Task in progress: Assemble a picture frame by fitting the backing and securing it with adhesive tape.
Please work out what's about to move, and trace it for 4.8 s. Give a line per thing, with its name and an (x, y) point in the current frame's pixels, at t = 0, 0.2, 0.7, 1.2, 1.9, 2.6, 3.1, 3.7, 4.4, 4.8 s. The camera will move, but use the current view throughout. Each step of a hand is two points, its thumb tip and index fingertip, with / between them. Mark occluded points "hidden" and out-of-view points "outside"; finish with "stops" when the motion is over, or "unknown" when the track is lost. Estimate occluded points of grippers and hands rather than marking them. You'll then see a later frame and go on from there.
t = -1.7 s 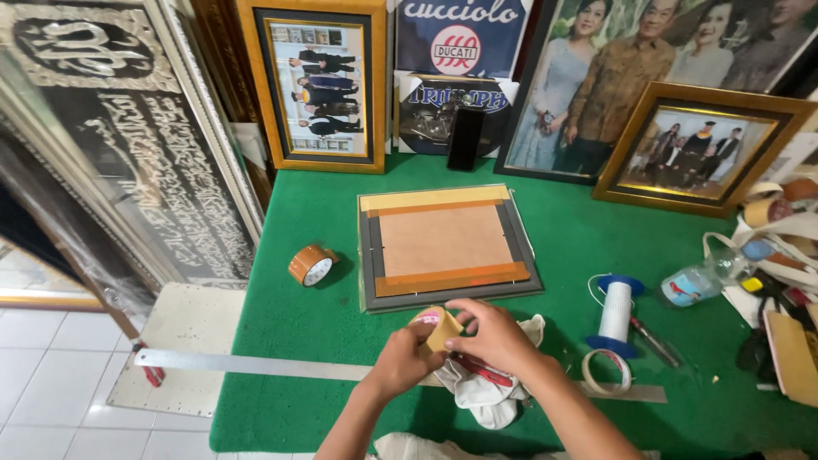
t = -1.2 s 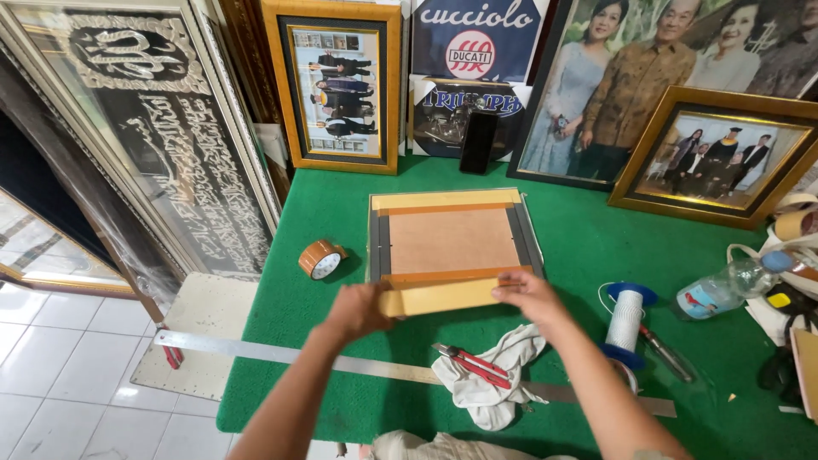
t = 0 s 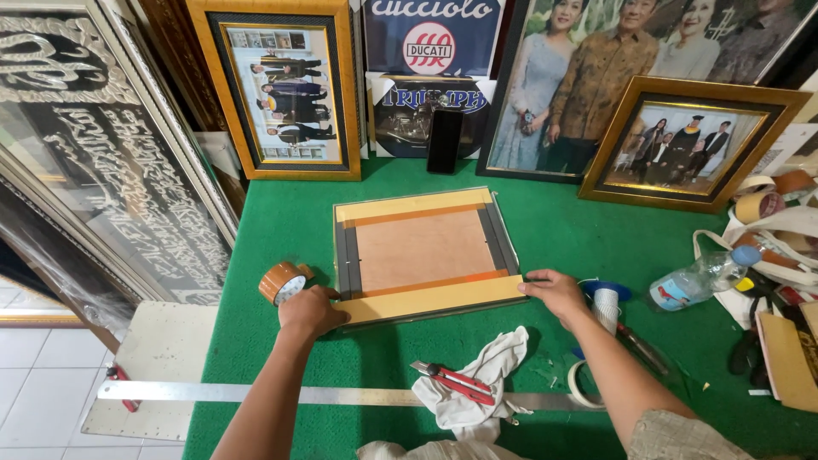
tan paper tape roll: (330, 314) (330, 314) (331, 315) (325, 314) (300, 318) (300, 325) (299, 324) (298, 319) stops
white cloth: (473, 387) (473, 387) (473, 387) (473, 387) (473, 387) (473, 387) (474, 395) (459, 330) (411, 324) (442, 327)
left hand: (347, 316)/(341, 300) (348, 317)/(341, 299) (347, 318)/(343, 302) (343, 313)/(342, 302) (337, 308)/(341, 302) (334, 302)/(337, 306) (330, 306)/(333, 303) (329, 298)/(335, 304) stops
right hand: (522, 288)/(531, 274) (522, 288)/(530, 273) (522, 287)/(531, 272) (522, 288)/(532, 272) (519, 290)/(531, 274) (518, 290)/(531, 274) (488, 367)/(499, 353) (388, 320)/(393, 321) (376, 334)/(369, 322) (426, 318)/(421, 295)

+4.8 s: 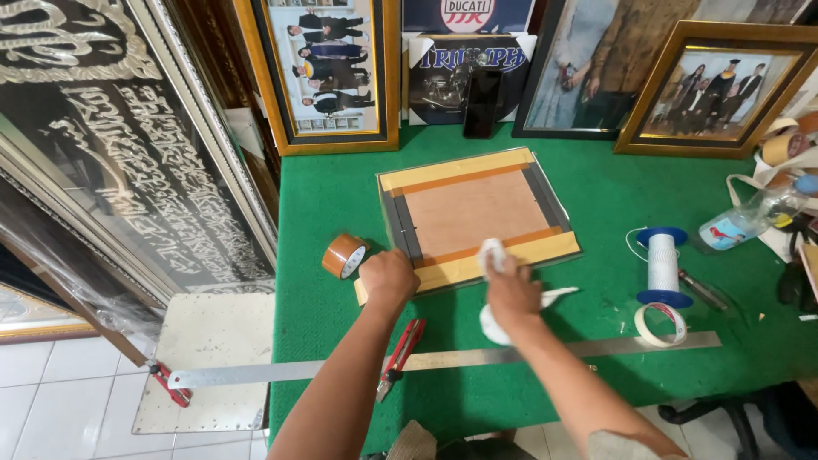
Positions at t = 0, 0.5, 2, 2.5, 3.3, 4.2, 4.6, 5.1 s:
tan paper tape roll: (366, 290) hidden (378, 290) (378, 290) (378, 290) (384, 279) stops
white cloth: (504, 291) (470, 306) (579, 272) (600, 261) (608, 265) (490, 297) stops
red utility knife: (401, 356) (401, 356) (401, 356) (401, 356) (401, 356) (401, 356) (400, 347) (422, 286)
left hand: (402, 269)/(398, 273) (407, 272)/(399, 271) (519, 297)/(498, 263) (566, 303)/(550, 257) (566, 308)/(548, 256) (396, 275)/(383, 272) stops
right hand: (500, 280)/(488, 259) (432, 303)/(424, 301) (579, 262)/(568, 240) (596, 254)/(573, 233) (587, 255)/(568, 240) (479, 287)/(458, 276) (411, 358)/(396, 340) (413, 302)/(424, 301)

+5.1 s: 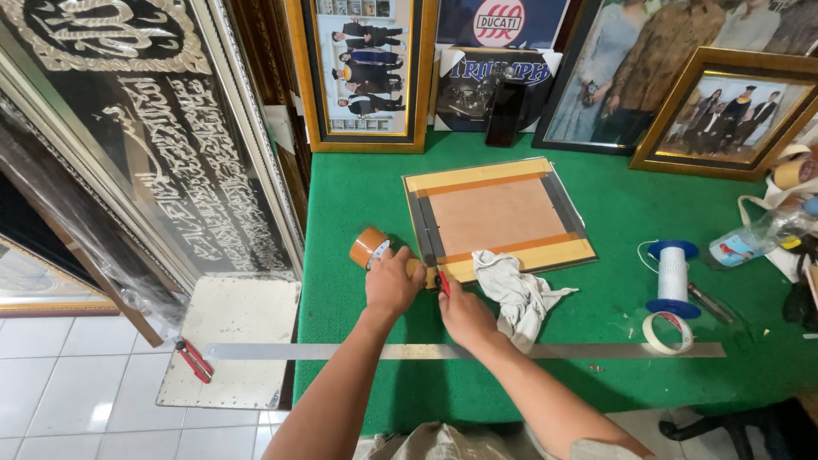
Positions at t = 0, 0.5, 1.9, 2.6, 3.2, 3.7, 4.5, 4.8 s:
picture frame with brown backing board: (496, 218) (496, 218) (496, 218) (496, 224) (493, 224) (470, 226) (494, 232) (492, 226)
tan paper tape roll: (413, 271) (413, 272) (376, 314) (378, 323) stops
glossy brown tape roll: (369, 248) (369, 248) (369, 248) (369, 248) (369, 248) (369, 248) (369, 248) (418, 243)
white cloth: (518, 296) (518, 296) (518, 296) (662, 280) (722, 290) stops
red utility knife: (444, 281) (437, 284) (465, 278) (605, 313) (660, 311) stops
left hand: (425, 267)/(408, 264) (422, 267)/(410, 265) (395, 335)/(389, 332) (461, 298)/(447, 282) (495, 275)/(447, 286) (484, 269)/(442, 277) (417, 230)/(401, 197) (431, 261)/(413, 257)
right hand: (437, 295)/(447, 295) (436, 297)/(443, 299) (463, 286)/(463, 296) (590, 304)/(608, 304) (570, 214)/(585, 209) (547, 226)/(568, 216) (534, 282)/(536, 291) (526, 279)/(514, 292)

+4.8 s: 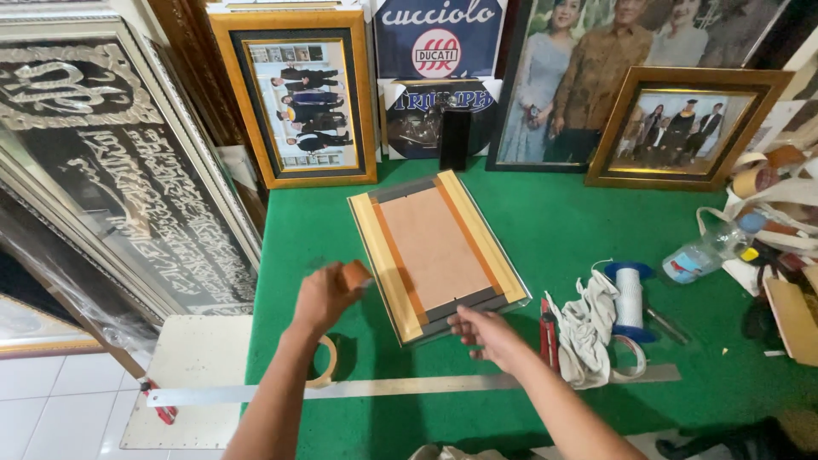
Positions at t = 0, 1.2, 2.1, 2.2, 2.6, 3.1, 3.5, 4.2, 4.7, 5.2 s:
glossy brown tape roll: (353, 276) (381, 319) (385, 323) (385, 322) (384, 323) (388, 320) (387, 322) (384, 321) (385, 313) (385, 309)
white cloth: (585, 330) (585, 330) (585, 330) (585, 330) (585, 330) (583, 345) (467, 313) (432, 325) (552, 269) (552, 269)
red utility knife: (548, 335) (548, 335) (548, 335) (548, 335) (548, 335) (548, 335) (548, 335) (548, 335) (548, 335) (446, 320)
left hand: (362, 294)/(345, 290) (401, 329)/(386, 307) (399, 333)/(386, 316) (398, 333)/(386, 316) (397, 330)/(385, 317) (405, 331)/(386, 315) (401, 325)/(384, 315) (401, 326)/(384, 314) (400, 333)/(389, 302) (403, 328)/(390, 301)
right hand: (459, 308)/(451, 321) (505, 278)/(508, 277) (502, 288)/(507, 287) (502, 288)/(509, 282) (503, 277)/(521, 261) (579, 310)/(572, 294) (470, 323)/(470, 292) (422, 343)/(405, 328) (544, 322)/(577, 306) (443, 331)/(447, 340)

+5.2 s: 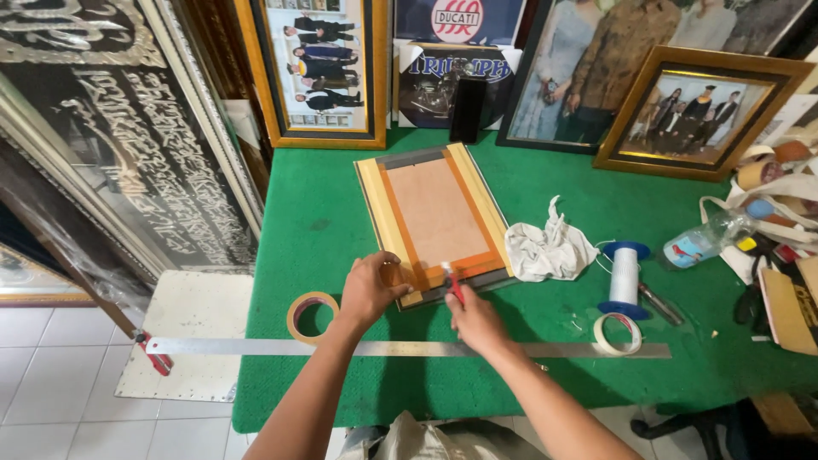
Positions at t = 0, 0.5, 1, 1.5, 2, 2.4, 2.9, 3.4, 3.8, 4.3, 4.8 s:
tan paper tape roll: (313, 317) (313, 317) (313, 317) (313, 317) (318, 311) (418, 306) (391, 319) (363, 321) stops
glossy brown tape roll: (391, 273) (393, 274) (394, 283) (345, 247) (343, 257) stops
red utility knife: (454, 285) (430, 288) (440, 307) (447, 258) (443, 237) stops
left hand: (408, 293)/(397, 265) (411, 290)/(400, 263) (410, 297)/(400, 273) (353, 262)/(340, 245) (340, 335)/(335, 325) (429, 320)/(421, 316) (418, 306)/(389, 300) (407, 305)/(397, 281) (402, 303)/(400, 281) (403, 303)/(401, 282) (402, 300)/(401, 288)
right hand: (447, 298)/(450, 307) (426, 299)/(431, 314) (438, 321)/(442, 334) (448, 275)/(446, 262) (414, 274)/(415, 266) (440, 291)/(438, 288) (511, 272)/(513, 269) (509, 276)/(510, 272) (510, 274)/(513, 271) (510, 274)/(514, 271) (509, 274)/(517, 265)

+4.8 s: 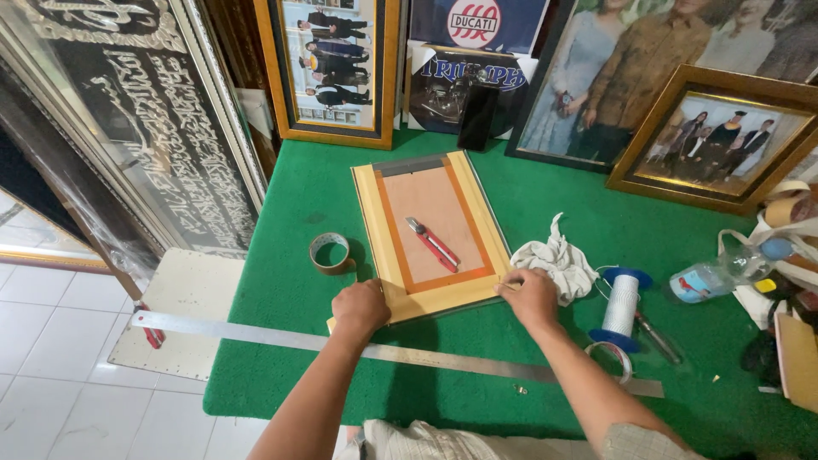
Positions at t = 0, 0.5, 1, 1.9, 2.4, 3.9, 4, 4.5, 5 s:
white cloth: (556, 266) (542, 265) (454, 298) (446, 294) (456, 306) (563, 307) stops
red utility knife: (433, 244) (433, 244) (433, 244) (433, 244) (433, 244) (433, 244) (422, 252) (428, 303) (412, 308)
left hand: (378, 304)/(381, 291) (374, 296)/(376, 297) (377, 305)/(372, 296) (368, 297)/(368, 303) (370, 299)/(368, 298) (369, 299)/(368, 303) (370, 298)/(369, 303) (375, 305)/(381, 275) (375, 305)/(381, 275)
right hand: (496, 290)/(506, 281) (543, 279)/(542, 257) (456, 341)/(414, 302) (420, 326)/(413, 302) (433, 333)/(432, 307) (461, 262)/(453, 230) (438, 256)/(417, 236) (420, 300)/(426, 291) (406, 324)/(412, 323)

